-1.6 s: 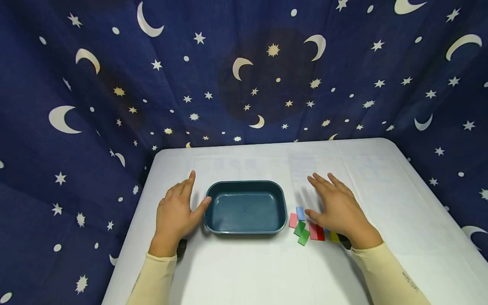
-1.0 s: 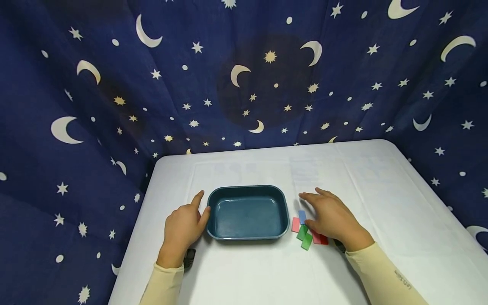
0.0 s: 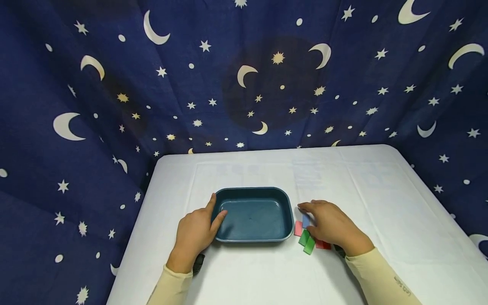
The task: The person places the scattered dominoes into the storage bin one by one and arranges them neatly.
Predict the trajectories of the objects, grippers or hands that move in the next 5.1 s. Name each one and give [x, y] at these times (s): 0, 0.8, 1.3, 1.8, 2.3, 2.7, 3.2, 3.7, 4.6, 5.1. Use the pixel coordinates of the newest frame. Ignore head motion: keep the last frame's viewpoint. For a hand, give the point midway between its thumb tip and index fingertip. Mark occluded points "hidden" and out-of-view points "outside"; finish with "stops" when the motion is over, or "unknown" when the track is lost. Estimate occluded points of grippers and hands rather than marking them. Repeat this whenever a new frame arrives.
light blue domino: [306, 221] [306, 220] [306, 211] [288, 190] [247, 197] [228, 209] stops
right hand: [312, 218] [312, 217] [311, 205] [293, 186] [250, 196] [232, 206] [230, 208] [230, 210] [279, 197] [309, 209]

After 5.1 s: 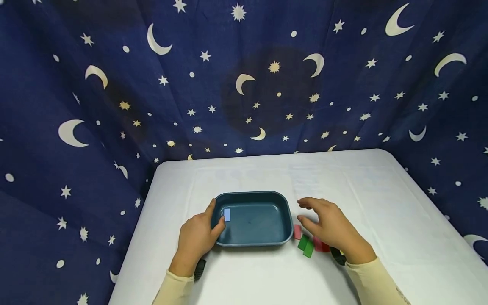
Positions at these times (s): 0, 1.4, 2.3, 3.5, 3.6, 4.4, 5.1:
pink domino: [297, 232] [297, 232] [298, 231] [297, 230] [297, 230] [300, 217] [275, 189]
right hand: [307, 211] [302, 231] [305, 231] [304, 230] [305, 230] [307, 215] [282, 189]

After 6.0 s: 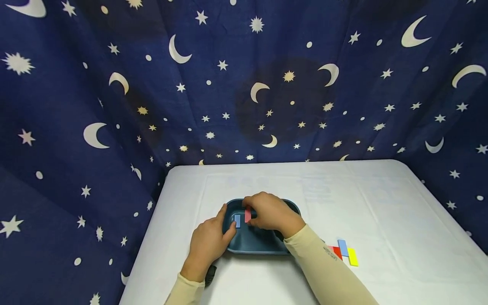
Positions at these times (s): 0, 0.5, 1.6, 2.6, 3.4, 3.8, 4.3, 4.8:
right hand: [253, 217] [252, 221] [250, 222] [249, 218] [284, 199] [317, 203] [325, 224] [320, 234]

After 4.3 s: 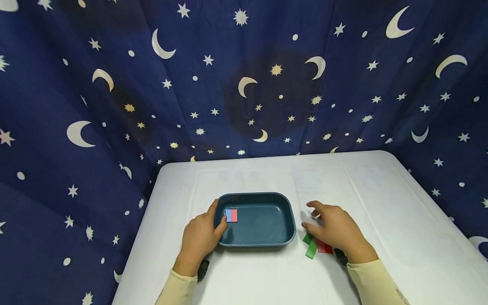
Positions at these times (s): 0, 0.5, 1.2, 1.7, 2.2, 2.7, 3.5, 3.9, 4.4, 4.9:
right hand: [314, 216] [310, 226] [310, 231] [312, 232] stops

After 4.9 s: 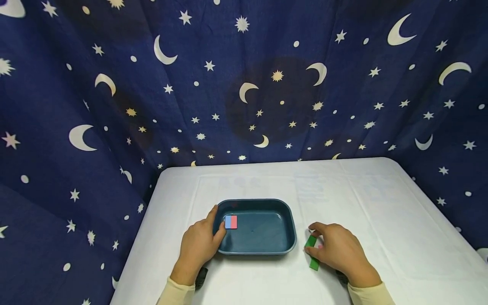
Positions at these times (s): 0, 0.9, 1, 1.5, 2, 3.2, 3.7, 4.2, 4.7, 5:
green domino: [311, 241] [310, 240] [310, 240] [310, 240] [310, 239] [307, 219] [288, 207] [261, 205] [242, 210] [240, 215]
right hand: [316, 241] [315, 237] [314, 236] [314, 235] [313, 236] [310, 215] [291, 204] [265, 203] [247, 210] [244, 216]

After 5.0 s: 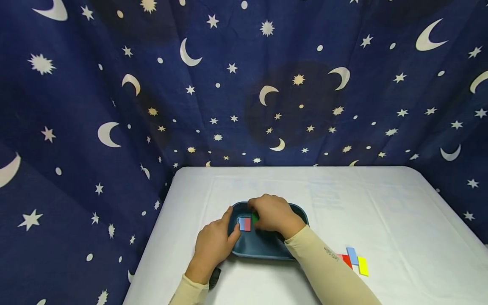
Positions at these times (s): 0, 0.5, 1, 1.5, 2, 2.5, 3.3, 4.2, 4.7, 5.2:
right hand: [259, 219] [260, 223] [261, 225] [259, 225] [259, 226] [257, 227] [264, 226] [296, 237] [322, 249] [333, 263]

